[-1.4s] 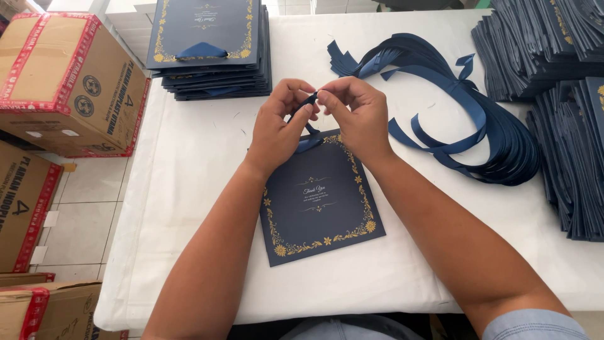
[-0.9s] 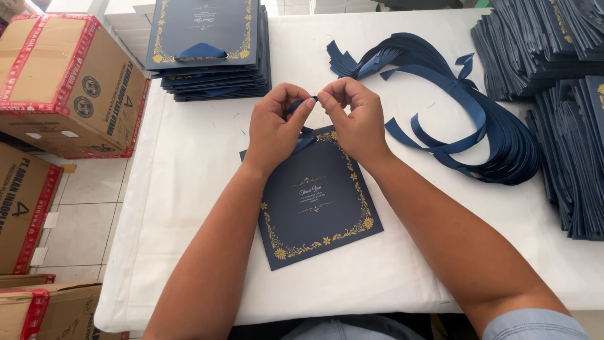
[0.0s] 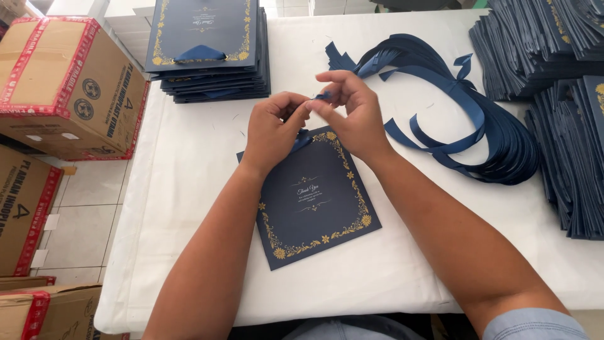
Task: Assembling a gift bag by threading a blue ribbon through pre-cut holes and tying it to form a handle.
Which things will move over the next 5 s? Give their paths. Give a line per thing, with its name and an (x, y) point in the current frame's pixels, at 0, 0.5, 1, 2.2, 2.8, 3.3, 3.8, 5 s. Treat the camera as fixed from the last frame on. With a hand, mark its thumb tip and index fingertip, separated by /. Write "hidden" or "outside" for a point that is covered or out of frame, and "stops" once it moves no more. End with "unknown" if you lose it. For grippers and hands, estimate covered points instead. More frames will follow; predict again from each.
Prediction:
navy gift bag with gold floral border: (311, 195) (311, 194) (310, 196) (309, 195) (313, 196) (329, 206) (366, 250) (359, 223)
blue satin ribbon handle: (304, 123) (304, 126) (304, 127) (301, 126) (287, 128) (329, 137) (379, 217) (356, 209)
left hand: (313, 103)/(313, 103) (311, 101)/(316, 107) (310, 101)/(315, 105) (304, 99)/(309, 104) (277, 173)/(261, 152) (298, 181)/(285, 175) (335, 265)/(316, 221) (332, 241)/(314, 219)
right hand: (310, 101)/(318, 83) (310, 100)/(318, 101) (318, 93)/(317, 102) (326, 87)/(325, 93) (321, 118)/(319, 110) (354, 155)/(365, 142) (394, 326)/(376, 257) (423, 240)/(411, 195)

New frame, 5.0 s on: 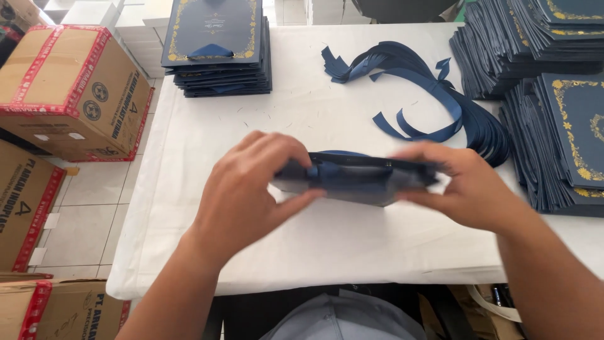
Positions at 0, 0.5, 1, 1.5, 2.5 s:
navy gift bag with gold floral border: (344, 179) (331, 163) (325, 99) (278, 6) (208, 25)
blue satin ribbon handle: (342, 170) (322, 119) (281, 86) (260, 74) (212, 53)
left hand: (320, 190)/(305, 167) (297, 124)/(289, 105) (277, 114)/(250, 99) (284, 109)/(263, 93) (298, 140)/(303, 144)
right hand: (400, 199)/(389, 160) (368, 163)/(378, 124) (360, 140)/(355, 124) (328, 13)/(330, 4) (200, 33)/(217, 9)

